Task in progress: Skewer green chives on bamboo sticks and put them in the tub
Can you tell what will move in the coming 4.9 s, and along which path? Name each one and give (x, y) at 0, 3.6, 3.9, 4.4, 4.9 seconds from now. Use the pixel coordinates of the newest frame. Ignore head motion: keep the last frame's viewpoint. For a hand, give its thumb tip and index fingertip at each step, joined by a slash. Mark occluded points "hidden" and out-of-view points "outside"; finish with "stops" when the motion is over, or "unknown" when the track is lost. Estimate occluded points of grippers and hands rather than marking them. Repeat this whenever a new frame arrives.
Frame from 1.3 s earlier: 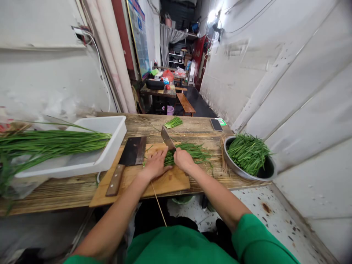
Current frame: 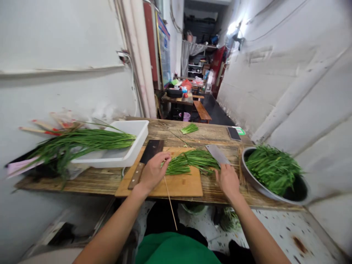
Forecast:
bamboo skewer of green chives: (175, 166) (190, 129) stops
bamboo skewer of green chives: hidden (94, 140) (98, 141) (93, 142) (82, 127)
left hand: (168, 160)/(170, 158) (128, 142)/(122, 147) (128, 149)/(124, 149) (131, 141)/(128, 142) (106, 136)/(108, 145)
right hand: (216, 171)/(219, 169) (225, 178)/(222, 174) unknown

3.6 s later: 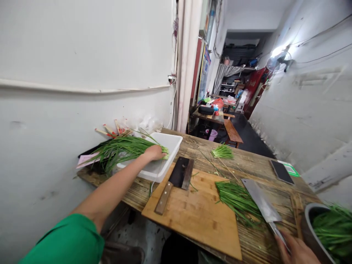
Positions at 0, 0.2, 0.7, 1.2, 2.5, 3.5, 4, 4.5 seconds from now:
steel cleaver with metal handle: (263, 205) (263, 205) (263, 205) (266, 206) (240, 211) (229, 201) (230, 174) (267, 216)
bamboo skewer of green chives: (140, 147) (142, 148) (139, 149) (141, 139) (193, 191) (191, 194) (190, 193) (204, 197)
left hand: (165, 155)/(159, 158) (163, 161)/(160, 160) (167, 154)/(164, 154) (155, 151)/(154, 158) (223, 203)/(219, 192) (222, 202)/(218, 194) (224, 209)/(217, 199) (228, 218)/(221, 218)

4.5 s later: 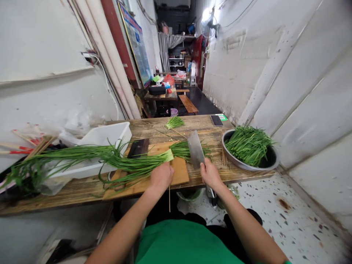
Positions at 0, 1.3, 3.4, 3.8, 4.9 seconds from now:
steel cleaver with metal handle: (197, 153) (200, 155) (163, 144) (196, 141) (198, 144)
bamboo skewer of green chives: (150, 162) (168, 160) (161, 163) (156, 167) (168, 127)
left hand: (170, 167)/(168, 170) (158, 171)/(153, 176) (166, 170)/(161, 155) (153, 199)/(159, 187) (177, 171)/(180, 157)
right hand: (202, 164)/(200, 165) (206, 172)/(206, 176) (171, 152)/(171, 151) (202, 150)/(204, 146) (201, 158)/(194, 162)

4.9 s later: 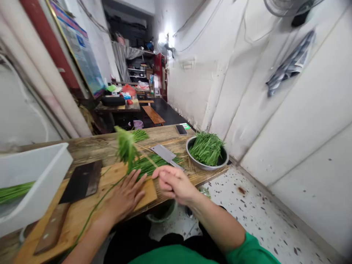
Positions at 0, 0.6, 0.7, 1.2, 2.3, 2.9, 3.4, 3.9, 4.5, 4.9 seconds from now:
bamboo skewer of green chives: (127, 146) (124, 124) (121, 125) (143, 120) (151, 115) (155, 118) (155, 119) (151, 125) (138, 139) (138, 138)
left hand: (144, 193)/(147, 176) (139, 153)/(125, 143) (140, 151)/(133, 143) (129, 156)/(136, 156) (147, 142)/(150, 140) (152, 143)/(153, 143) (146, 150)/(149, 142) (116, 190)/(118, 178) (121, 190)/(123, 179) (121, 189)/(124, 178)
right hand: (163, 172)/(158, 177) (158, 138)/(157, 141) (156, 138)/(156, 141) (173, 131)/(171, 130) (186, 138)/(186, 138) (190, 141)/(190, 141) (183, 141)/(182, 142) (152, 136)/(151, 138) (150, 151)/(149, 151) (138, 155)/(139, 145)

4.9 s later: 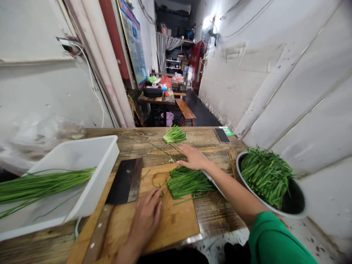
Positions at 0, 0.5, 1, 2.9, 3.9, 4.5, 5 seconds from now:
steel cleaver with metal handle: (212, 180) (212, 180) (212, 180) (212, 180) (199, 167) (184, 190) (181, 196)
bamboo skewer of green chives: (49, 183) (49, 183) (49, 183) (6, 203) (118, 191) (132, 199) (132, 207)
bunch of cut chive leaves: (190, 182) (186, 183) (192, 172) (268, 170) stops
left hand: (159, 203)/(162, 189) (160, 202)/(161, 188) (160, 203)/(162, 188) (83, 188)/(81, 179) (151, 188)/(157, 169) (170, 205)/(169, 180) (171, 197)/(170, 184)
right hand: (178, 162)/(179, 148) (189, 199)/(175, 168) (185, 177)/(182, 170) unknown

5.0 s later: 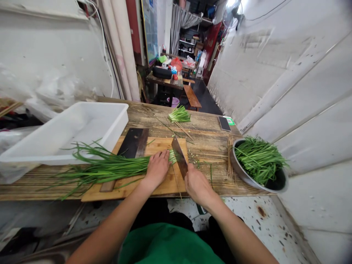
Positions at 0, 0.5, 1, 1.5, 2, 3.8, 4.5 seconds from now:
steel cleaver with metal handle: (180, 158) (174, 144) (200, 149) (210, 162) (225, 165) (167, 142) (216, 148)
bamboo skewer of green chives: (135, 166) (136, 166) (139, 164) (144, 163) outside (147, 165) (150, 167)
left hand: (170, 161)/(171, 152) (171, 162)/(171, 153) (179, 167)/(171, 159) (172, 170)/(167, 171) (301, 111)/(283, 131) (171, 165)/(166, 154) (149, 210)/(158, 200)
right hand: (189, 177)/(186, 173) (180, 162)/(180, 158) (206, 165)/(202, 167) (214, 177)/(211, 180) (228, 183)/(224, 186) (175, 160)/(174, 157) (218, 161)/(221, 157)

